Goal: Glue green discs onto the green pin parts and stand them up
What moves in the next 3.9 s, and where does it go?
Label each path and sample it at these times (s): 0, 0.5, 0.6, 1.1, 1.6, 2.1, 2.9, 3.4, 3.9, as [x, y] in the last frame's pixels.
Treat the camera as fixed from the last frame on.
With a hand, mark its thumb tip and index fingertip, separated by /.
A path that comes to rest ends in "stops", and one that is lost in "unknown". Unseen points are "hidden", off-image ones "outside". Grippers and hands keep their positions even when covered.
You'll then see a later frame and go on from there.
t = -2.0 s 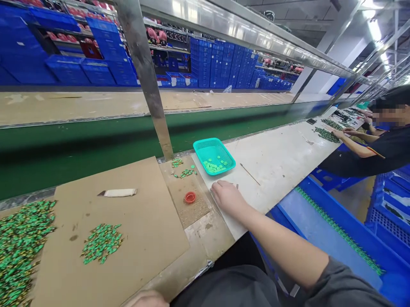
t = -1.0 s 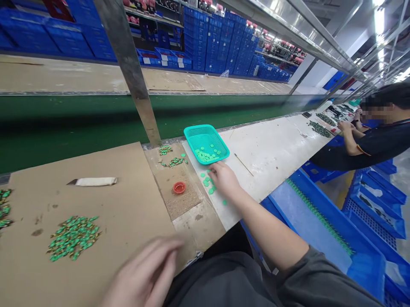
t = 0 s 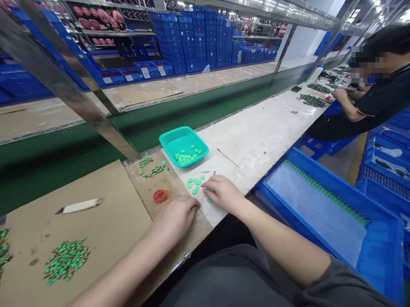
handful of green discs: [195, 184] [192, 184] [192, 184] [198, 186] [197, 188] [196, 188] [195, 189] [201, 191] [196, 189]
left hand: [191, 206]/[198, 208] [179, 203]/[184, 202] [182, 202]/[187, 197] [185, 210]/[190, 201] [188, 188]/[189, 192] [185, 187]/[187, 191] [190, 190]/[184, 189] [195, 186]/[190, 183] [191, 198]/[191, 204]
right hand: [203, 190]/[199, 189] [193, 193]/[191, 194] [196, 191]/[192, 190] [214, 186]/[212, 188] [205, 189]/[203, 192] [201, 183]/[202, 188] [203, 185]/[203, 191] [204, 178]/[203, 182] [199, 190]/[199, 193]

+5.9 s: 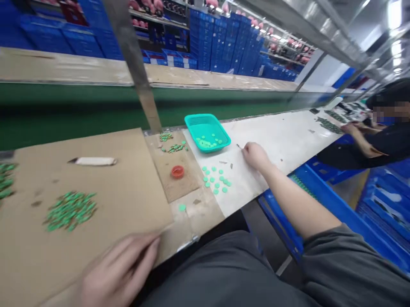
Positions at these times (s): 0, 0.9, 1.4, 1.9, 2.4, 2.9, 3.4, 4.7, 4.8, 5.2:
thin wooden glue brush: [243, 151] [196, 146] [188, 152] [185, 257] hidden outside outside outside outside outside
blade with white taped handle: [93, 161] [93, 161] [93, 161] [93, 161] [91, 169] outside outside outside outside outside
left hand: [152, 255]/[159, 244] [180, 215]/[179, 211] [165, 233]/[175, 220] [158, 238]/[168, 255] outside outside outside outside outside outside
right hand: [237, 152]/[241, 149] [179, 153]/[191, 160] [181, 148]/[197, 159] [170, 253]/[162, 253] [62, 182]/[76, 169] outside outside outside outside outside

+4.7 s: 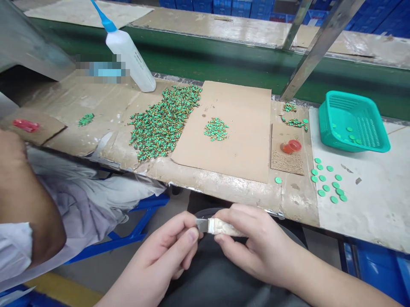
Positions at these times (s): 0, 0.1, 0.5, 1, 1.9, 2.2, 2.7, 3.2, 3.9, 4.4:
thin wooden glue brush: [195, 227] [195, 227] [197, 227] [199, 229] [199, 232] [199, 231] [201, 232] [203, 235] stops
blade with white taped handle: [220, 227] [220, 228] [222, 227] [223, 228] [224, 232] [227, 233] [228, 230] [230, 221] [229, 224] [226, 235]
left hand: [194, 228]/[193, 246] [194, 230]/[193, 248] [195, 228]/[191, 250] [204, 230]/[195, 245] [207, 233]/[195, 251] [206, 233]/[195, 253] [203, 237]/[197, 254] [203, 238]/[198, 254] [202, 236]/[199, 253] [203, 237]/[198, 264]
right hand: [217, 235]/[211, 233] [219, 232]/[214, 234] [217, 237]/[217, 236] [214, 238]/[219, 238] [214, 241]/[223, 249] [219, 238]/[224, 241] [218, 238]/[225, 243] [223, 230]/[226, 234] [222, 231]/[226, 235] [218, 243]/[218, 246]

